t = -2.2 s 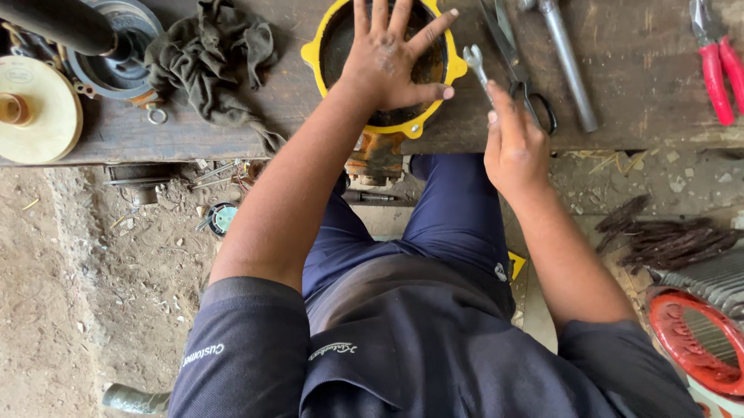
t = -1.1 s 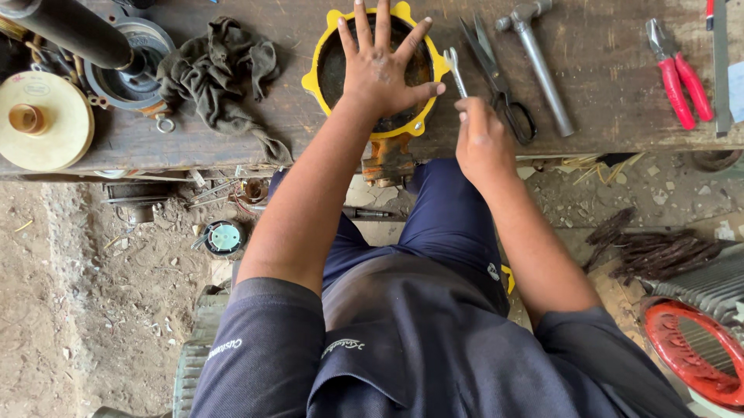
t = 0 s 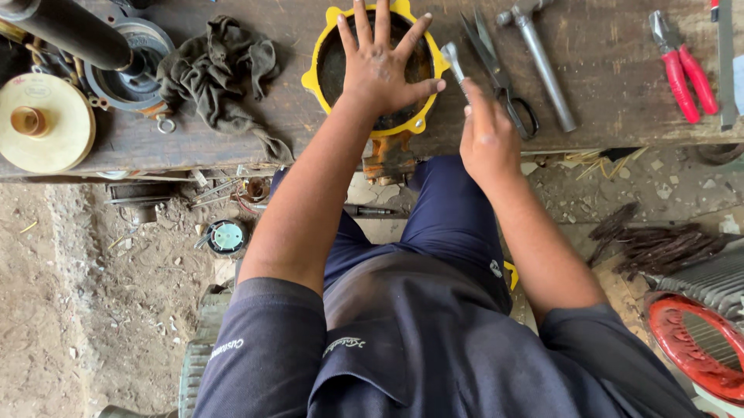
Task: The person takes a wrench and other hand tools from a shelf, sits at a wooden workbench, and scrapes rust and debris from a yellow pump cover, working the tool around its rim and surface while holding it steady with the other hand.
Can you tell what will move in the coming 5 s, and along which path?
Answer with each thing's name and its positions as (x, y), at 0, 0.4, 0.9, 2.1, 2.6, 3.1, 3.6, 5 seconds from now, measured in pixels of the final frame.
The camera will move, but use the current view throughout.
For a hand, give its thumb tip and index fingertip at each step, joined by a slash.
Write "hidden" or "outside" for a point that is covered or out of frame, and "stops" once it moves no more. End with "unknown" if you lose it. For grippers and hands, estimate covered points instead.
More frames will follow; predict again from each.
silver open-end wrench: (462, 81) (461, 82) (477, 88) (470, 83) (475, 79) (451, 70) (455, 66) (465, 132)
left hand: (443, 85)/(425, 13) (443, 86)/(424, 14) (443, 92)/(430, 19) (443, 91)/(430, 19) (441, 86)/(421, 15) (440, 72)/(402, 8) (441, 76)/(405, 11) unknown
right hand: (470, 111)/(469, 78) (470, 113)/(465, 82) (488, 110)/(487, 81) (470, 113)/(464, 81) (479, 111)/(483, 81) (460, 101)/(458, 65) (464, 98)/(460, 64) (467, 153)/(459, 130)

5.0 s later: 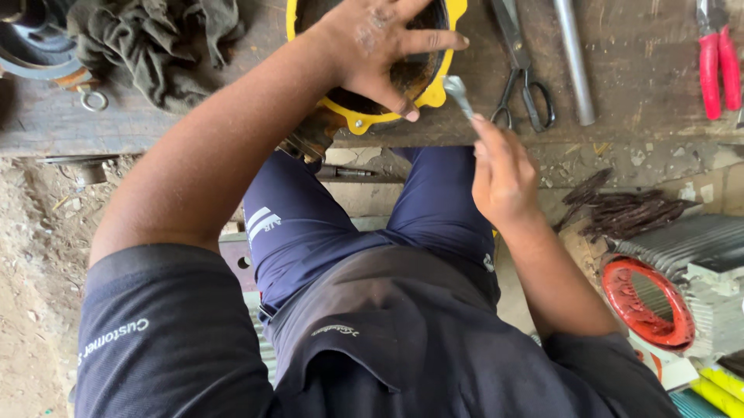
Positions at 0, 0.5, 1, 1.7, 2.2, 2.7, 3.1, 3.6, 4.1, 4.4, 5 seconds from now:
silver open-end wrench: (473, 118) (469, 122) (473, 117) (469, 85) (459, 69) (465, 64) (460, 62) (454, 50) (467, 40) (458, 47) (474, 33)
right hand: (472, 143)/(467, 117) (476, 148)/(470, 122) (484, 146)/(485, 117) (472, 116)/(477, 83) (467, 103)/(470, 68) (471, 103)/(476, 60) (466, 100)/(470, 55) (462, 86)/(466, 44) (462, 87)/(464, 43) (465, 80)/(471, 40) (464, 81)/(467, 39)

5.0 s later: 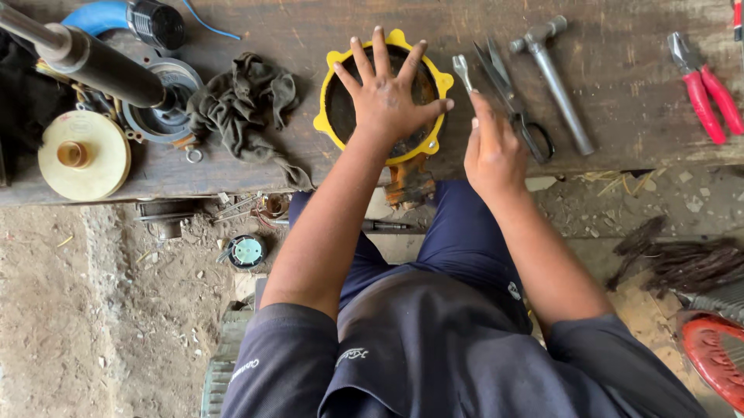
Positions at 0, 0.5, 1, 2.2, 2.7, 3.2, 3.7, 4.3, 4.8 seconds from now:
silver open-end wrench: (471, 91) (464, 96) (472, 143) (472, 142) (470, 140) (468, 114) (456, 111) (455, 110) (458, 104)
left hand: (450, 107)/(420, 40) (451, 110)/(421, 42) (421, 150)/(450, 78) (422, 156)/(457, 85) (423, 154)/(456, 85) (439, 121)/(426, 49) stops
right hand: (469, 127)/(466, 95) (470, 126)/(465, 97) (481, 162)/(476, 138) (479, 165)/(468, 143) (483, 162)/(477, 139) (474, 142)/(477, 117) (465, 138)/(464, 108) (465, 142)/(464, 106) (469, 134)/(467, 100)

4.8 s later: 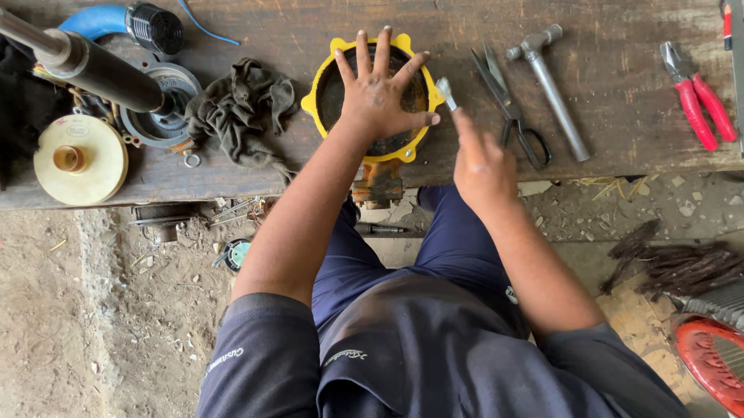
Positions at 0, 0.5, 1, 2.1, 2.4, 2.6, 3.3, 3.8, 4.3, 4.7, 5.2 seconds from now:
silver open-end wrench: (455, 110) (461, 107) (451, 113) (478, 100) (450, 84) (444, 88) (472, 68) (427, 50) (439, 46) (438, 53) (492, 109)
left hand: (437, 125)/(422, 53) (437, 123)/(422, 51) (436, 122)/(421, 51) (431, 105)/(427, 20) (428, 110)/(408, 31) (429, 113)/(415, 41) (424, 122)/(400, 52) (433, 127)/(412, 56) (444, 126)/(418, 54) (442, 129)/(419, 58) (446, 131)/(436, 60)
right hand: (465, 140)/(463, 107) (462, 140)/(458, 110) (461, 139)/(460, 110) (478, 113)/(471, 103) (447, 93)/(444, 85) (442, 96)/(440, 89) (455, 85)/(468, 76) (426, 67)/(434, 52) (437, 69)/(445, 51) (437, 75)/(445, 59) (491, 121)/(494, 104)

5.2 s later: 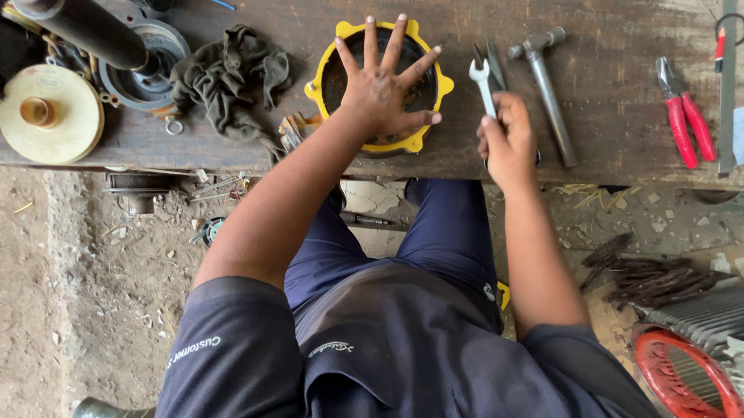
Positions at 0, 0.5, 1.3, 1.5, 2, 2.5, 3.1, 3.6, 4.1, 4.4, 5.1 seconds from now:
silver open-end wrench: (489, 104) (475, 102) (466, 102) (465, 101) (467, 103) (481, 97) (477, 97) (466, 103) (474, 97) (465, 103) (462, 107)
right hand: (486, 116)/(491, 99) (478, 118)/(481, 92) (473, 122)/(466, 93) (474, 123)/(466, 92) (471, 119)/(469, 94) (485, 119)/(485, 92) (480, 125)/(471, 93) stops

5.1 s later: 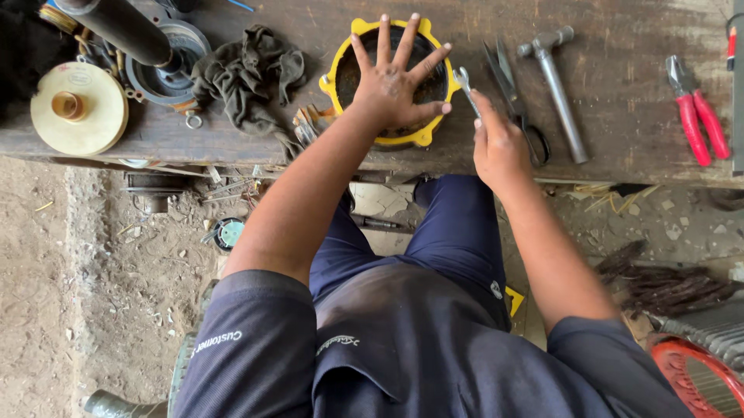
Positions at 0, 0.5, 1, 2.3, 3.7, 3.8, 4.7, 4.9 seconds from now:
silver open-end wrench: (473, 102) (480, 92) (484, 87) (469, 88) (469, 86) (469, 87) (490, 88) (491, 98)
right hand: (485, 121)/(481, 89) (483, 122)/(477, 90) (490, 115)/(487, 83) (472, 112)/(473, 93) (475, 111)/(474, 92) (477, 108)/(476, 88) (499, 109)/(499, 83) (503, 114)/(501, 97)

